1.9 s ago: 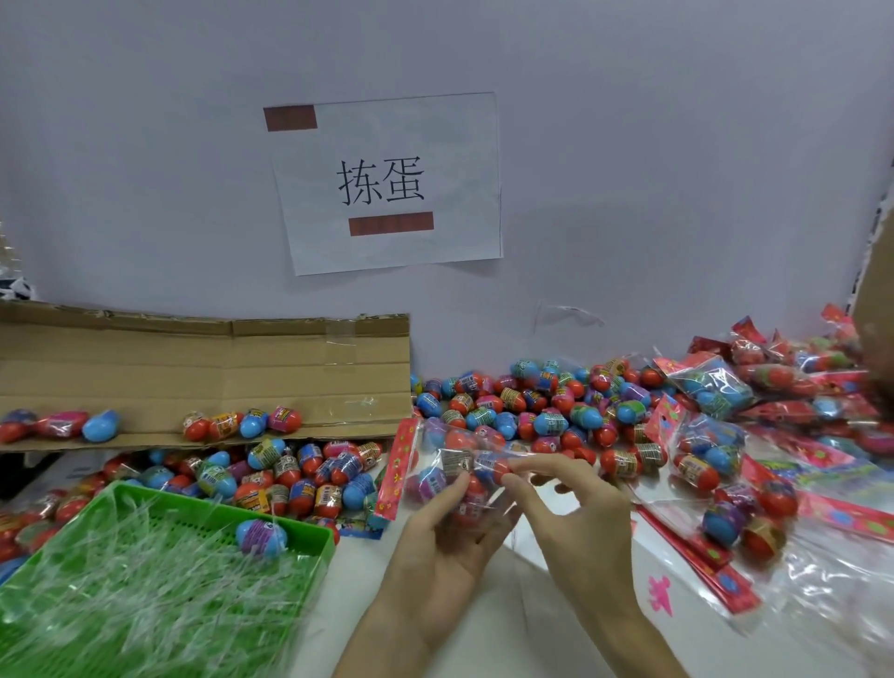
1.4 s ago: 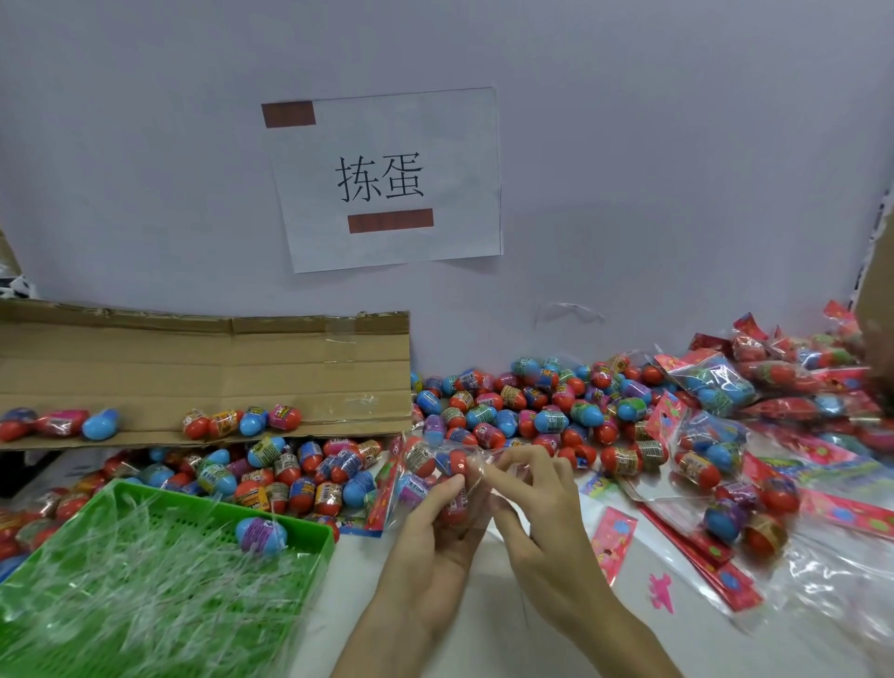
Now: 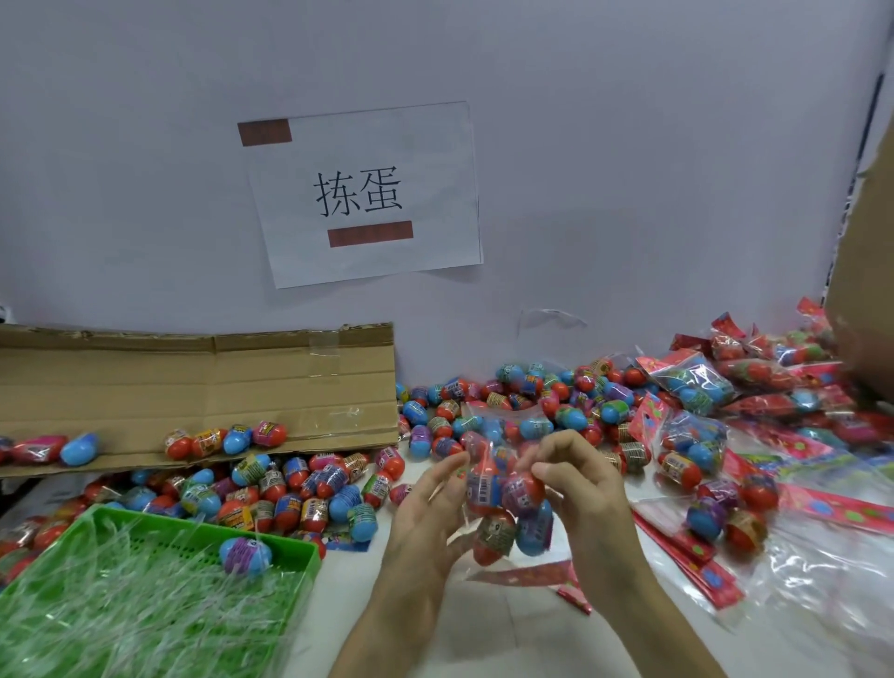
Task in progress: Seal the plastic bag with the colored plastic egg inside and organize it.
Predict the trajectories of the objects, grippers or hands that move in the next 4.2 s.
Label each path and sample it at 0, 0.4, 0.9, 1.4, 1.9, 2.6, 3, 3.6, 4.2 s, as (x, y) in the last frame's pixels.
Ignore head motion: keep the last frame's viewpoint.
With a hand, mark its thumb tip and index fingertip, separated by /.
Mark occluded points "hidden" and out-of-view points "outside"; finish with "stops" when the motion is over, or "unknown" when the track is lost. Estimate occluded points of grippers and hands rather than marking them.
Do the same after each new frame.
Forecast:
clear bag of colored eggs with red header: (508, 506) (489, 508) (489, 517) (494, 528) (481, 536) (475, 536) (472, 537) (497, 579) (508, 606)
left hand: (478, 474)/(472, 459) (485, 488)/(472, 467) (472, 504)/(477, 499) (484, 496)/(483, 489) (464, 502)/(470, 486) (429, 472)/(447, 463) (428, 479)/(442, 465) (483, 501)/(500, 459) (484, 516)/(513, 485)
right hand: (534, 470)/(531, 469) (487, 483)/(497, 453) (477, 513)/(483, 467) (493, 527)/(486, 491) (489, 499)/(492, 492) (509, 471)/(504, 476) (508, 482)/(515, 468) (478, 488)/(477, 463) (494, 486)/(491, 493)

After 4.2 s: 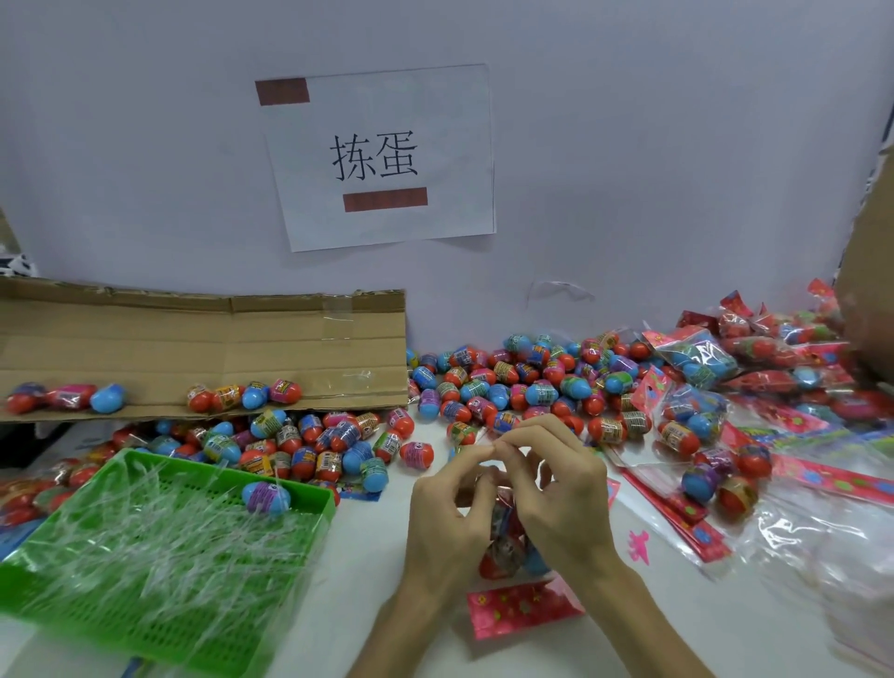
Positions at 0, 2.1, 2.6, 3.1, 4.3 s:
clear bag of colored eggs with red header: (510, 548) hidden hidden (495, 548) outside
right hand: (500, 442)/(498, 448) (256, 557)/(250, 564) (302, 524)/(294, 491) (497, 399)/(480, 383) (577, 586)/(561, 562)

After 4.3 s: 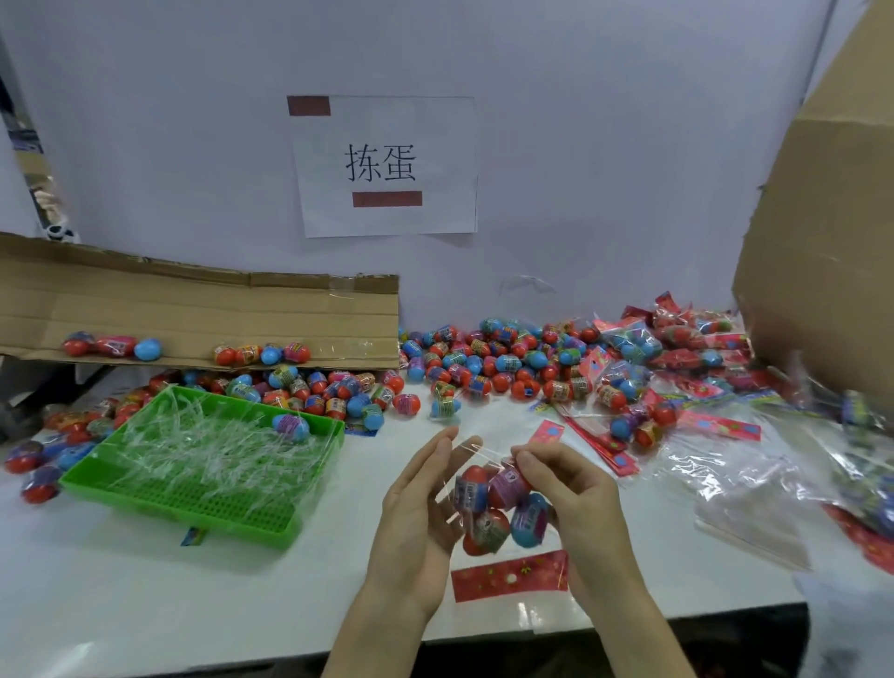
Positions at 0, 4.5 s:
clear bag of colored eggs with red header: (501, 517) (454, 288)
left hand: (448, 440)/(460, 422) (440, 284)/(437, 266)
right hand: (521, 456)/(512, 445) (497, 265)/(487, 277)

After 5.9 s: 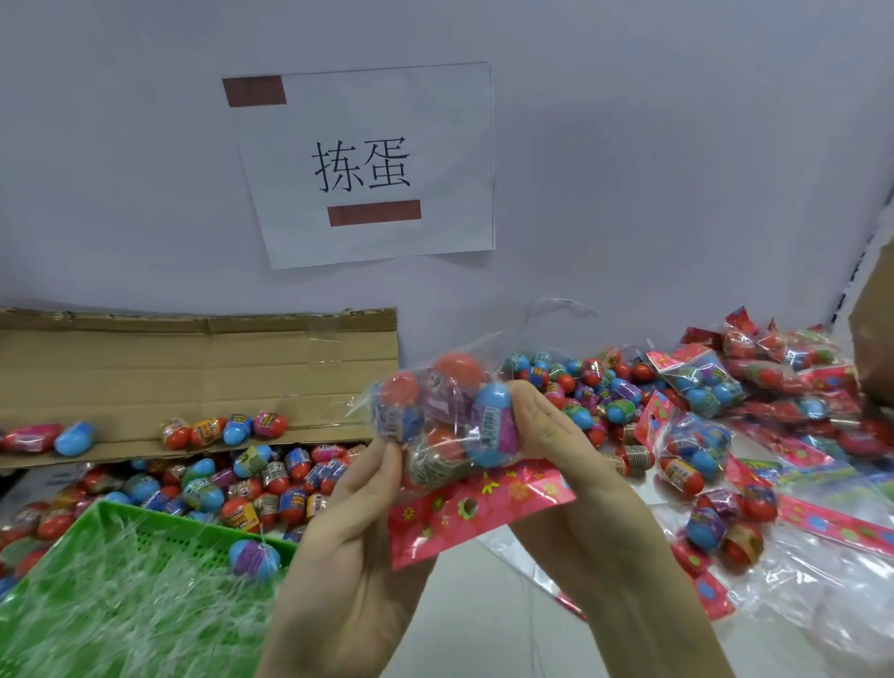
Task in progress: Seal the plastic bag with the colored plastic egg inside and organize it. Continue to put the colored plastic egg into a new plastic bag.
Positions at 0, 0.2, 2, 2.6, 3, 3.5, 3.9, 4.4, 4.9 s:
clear bag of colored eggs with red header: hidden (446, 434) (857, 241) hidden hidden hidden hidden hidden hidden
empty clear bag with red header: (517, 552) (517, 552) (517, 552) (517, 552) (525, 527) (553, 462) (509, 472) (572, 437) (573, 447)

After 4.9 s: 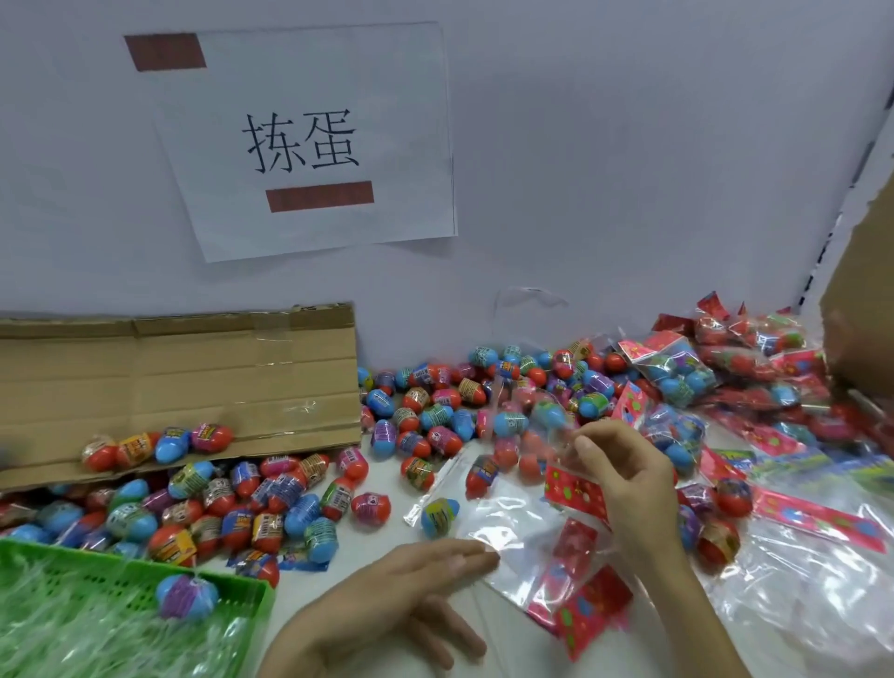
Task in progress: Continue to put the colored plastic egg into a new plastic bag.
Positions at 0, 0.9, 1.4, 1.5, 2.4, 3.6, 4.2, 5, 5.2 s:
empty clear bag with red header: (545, 445) (447, 466) (403, 448) (403, 445) (402, 444) (416, 466) (416, 467) (407, 473) (405, 473)
plain red plastic egg: (534, 464) (537, 468) (539, 471) (539, 471) (541, 474) (468, 488) stops
left hand: (488, 545)/(496, 541) (401, 495)/(415, 492) (376, 461)/(383, 484) (362, 457)/(378, 483) (371, 466)/(378, 471) (450, 488)/(462, 459) (452, 490)/(462, 459) (463, 509)/(456, 461) (465, 517)/(452, 460)
right hand: (577, 441)/(572, 437) (517, 475)/(499, 442) (531, 479)/(530, 440) (527, 480)/(529, 449) (529, 488)/(529, 445) (467, 511)/(475, 471) (474, 515)/(468, 477) (487, 509)/(489, 462) (484, 515)/(485, 466)

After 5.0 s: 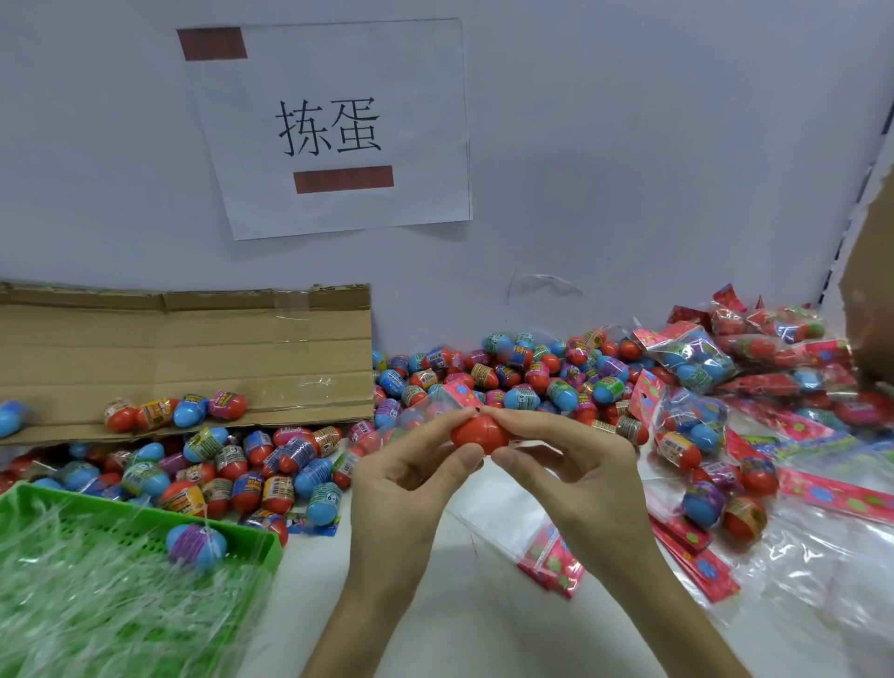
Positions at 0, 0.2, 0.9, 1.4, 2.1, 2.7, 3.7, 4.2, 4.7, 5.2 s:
empty clear bag with red header: (419, 417) (417, 418) (430, 424) (421, 425) (424, 426) (420, 425) (420, 423) (424, 425) (434, 429) (438, 430)
plain red plastic egg: (479, 433) (476, 435) (480, 457) (481, 451) (473, 449) (474, 444) (483, 448) (480, 449) (477, 457) (545, 426)
left hand: (475, 452)/(468, 405) (477, 459)/(464, 410) (482, 464)/(474, 448) (458, 441)/(495, 438) (471, 441)/(488, 431) (466, 438)/(484, 415) (462, 435)/(485, 420) (470, 445)/(489, 445) (465, 461)/(494, 456) (448, 442)/(459, 445)
right hand: (499, 454)/(501, 406) (496, 459)/(498, 409) (470, 475)/(468, 434) (460, 472)/(466, 416) (462, 463)/(462, 413) (467, 462)/(471, 409) (486, 464)/(483, 423) (470, 469)/(476, 417) (471, 476)/(469, 428) (534, 441)/(556, 364)

